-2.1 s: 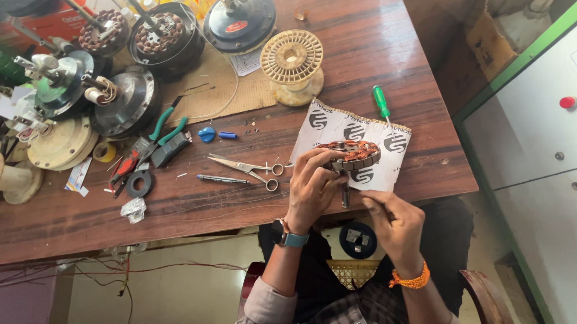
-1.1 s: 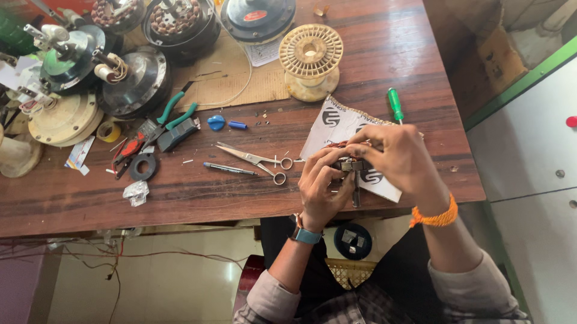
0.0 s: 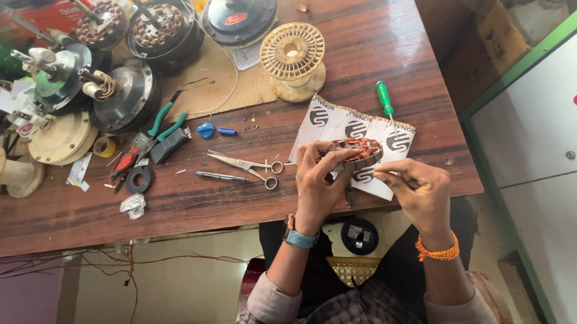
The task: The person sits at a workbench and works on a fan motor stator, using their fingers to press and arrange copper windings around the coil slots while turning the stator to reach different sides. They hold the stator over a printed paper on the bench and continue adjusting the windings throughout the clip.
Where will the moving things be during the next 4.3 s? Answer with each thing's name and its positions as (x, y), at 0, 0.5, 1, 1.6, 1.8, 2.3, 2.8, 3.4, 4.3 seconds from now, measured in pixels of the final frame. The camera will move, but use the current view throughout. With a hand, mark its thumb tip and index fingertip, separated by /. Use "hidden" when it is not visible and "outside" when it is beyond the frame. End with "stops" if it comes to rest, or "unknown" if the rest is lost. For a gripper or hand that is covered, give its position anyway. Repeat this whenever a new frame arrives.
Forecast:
fan motor stator with copper windings: (354, 154) (355, 143) (360, 142) (352, 138) (351, 136) (349, 136) (348, 135) (353, 138) (359, 137)
left hand: (353, 170)/(355, 148) (350, 157)/(359, 132) (357, 171)/(382, 163) (351, 169)/(357, 159) (352, 161)/(348, 157) (346, 150)/(339, 152) (345, 148)/(337, 151) (345, 154)/(354, 131) (353, 155)/(347, 159)
right hand: (377, 174)/(379, 166) (361, 177)/(361, 171) (363, 176)/(362, 167) (358, 176)/(356, 169) (368, 170)/(368, 161) (358, 128)/(357, 121) (355, 113)/(357, 108) (374, 157)/(375, 154) (376, 168)/(379, 161)

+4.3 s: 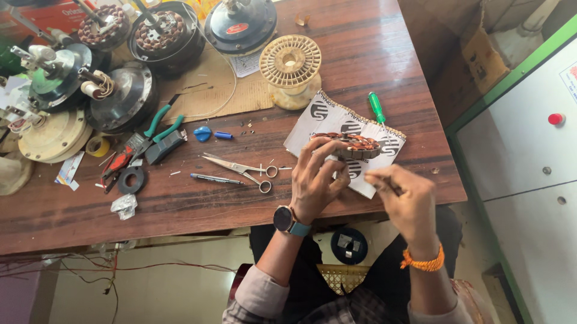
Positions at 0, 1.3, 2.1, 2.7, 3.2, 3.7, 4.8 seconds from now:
left hand: (345, 164)/(339, 167) (348, 163)/(352, 148) (345, 162)/(337, 164) (356, 165)/(364, 143) (347, 162)/(353, 142) (351, 159)/(358, 143) (365, 164)/(350, 151)
right hand: (367, 177)/(369, 170) (363, 185)/(360, 181) (358, 141)/(362, 138) (401, 147)/(406, 145) (362, 186)/(364, 182) (345, 195)/(345, 192) (365, 118)/(369, 115)

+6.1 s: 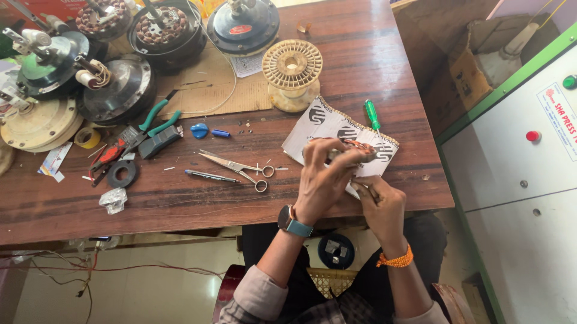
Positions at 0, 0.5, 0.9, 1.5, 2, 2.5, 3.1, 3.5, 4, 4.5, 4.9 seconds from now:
left hand: (357, 169)/(363, 156) (350, 168)/(340, 166) (355, 174)/(355, 161) (347, 162)/(338, 164) (352, 163)/(339, 149) (347, 165)/(354, 145) (356, 172)/(356, 163) (355, 168)/(347, 164) (352, 165)/(343, 167) (353, 167)/(358, 146) (350, 168)/(367, 154)
right hand: (355, 183)/(356, 177) (363, 185)/(363, 180) (355, 179)/(355, 171) (357, 138)/(356, 135) (362, 127)/(365, 122) (364, 179)/(364, 173) (365, 189)/(365, 184) (363, 184)/(363, 178) (354, 134)/(357, 129) (388, 161)/(388, 158) (362, 188)/(359, 182)

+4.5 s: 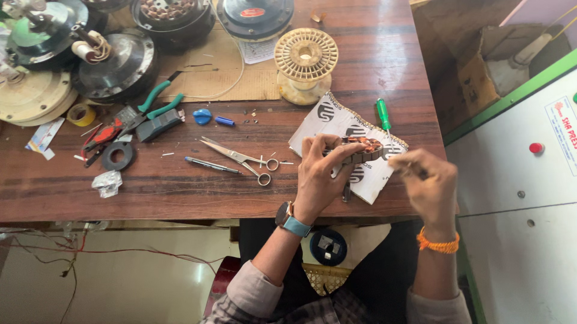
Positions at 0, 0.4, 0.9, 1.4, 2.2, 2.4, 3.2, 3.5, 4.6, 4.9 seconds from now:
left hand: (356, 165)/(363, 144) (353, 166)/(372, 153) (358, 170)/(349, 168) (357, 169)/(350, 168) (370, 172)/(358, 150) (359, 163)/(372, 146) (357, 165)/(369, 146) (365, 181)/(370, 172) (367, 171)/(362, 147) (355, 167)/(370, 148)
right hand: (392, 161)/(392, 159) (362, 187)/(360, 181) (381, 172)/(385, 168) (373, 144)/(378, 140) (391, 141)/(394, 138) (388, 158)/(392, 154) (374, 174)/(373, 170) (372, 188)/(374, 184) (386, 136)/(389, 132) (391, 168)/(395, 167)

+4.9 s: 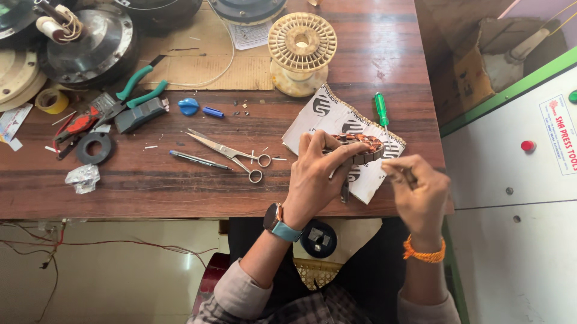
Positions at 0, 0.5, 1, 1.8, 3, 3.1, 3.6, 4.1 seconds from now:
fan motor stator with copper windings: (357, 148) (353, 153) (355, 151) (332, 134) (294, 135) (295, 134) (333, 118) (376, 111)
left hand: (349, 162)/(366, 143) (344, 168)/(361, 146) (345, 163)/(352, 141) (320, 154)/(322, 132) (292, 151)/(295, 132) (295, 149)/(296, 131) (322, 141)/(324, 122) (353, 139)/(353, 119)
right hand: (385, 163)/(390, 162) (364, 180)/(365, 178) (353, 190)/(353, 185) (370, 163)/(374, 161) (339, 188)/(343, 188) (341, 187)/(345, 186) (375, 176)/(377, 174) (397, 162)/(400, 159)

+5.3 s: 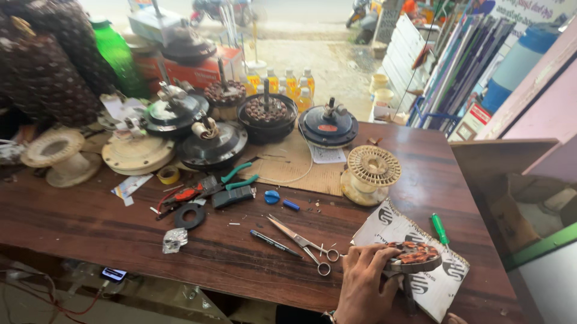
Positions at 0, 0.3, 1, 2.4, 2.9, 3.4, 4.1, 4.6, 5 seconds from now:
fan motor stator with copper windings: (409, 257) (390, 251) (366, 234) (420, 254) stops
left hand: (399, 281)/(396, 251) (376, 269)/(377, 245) (350, 245)/(352, 227) unknown

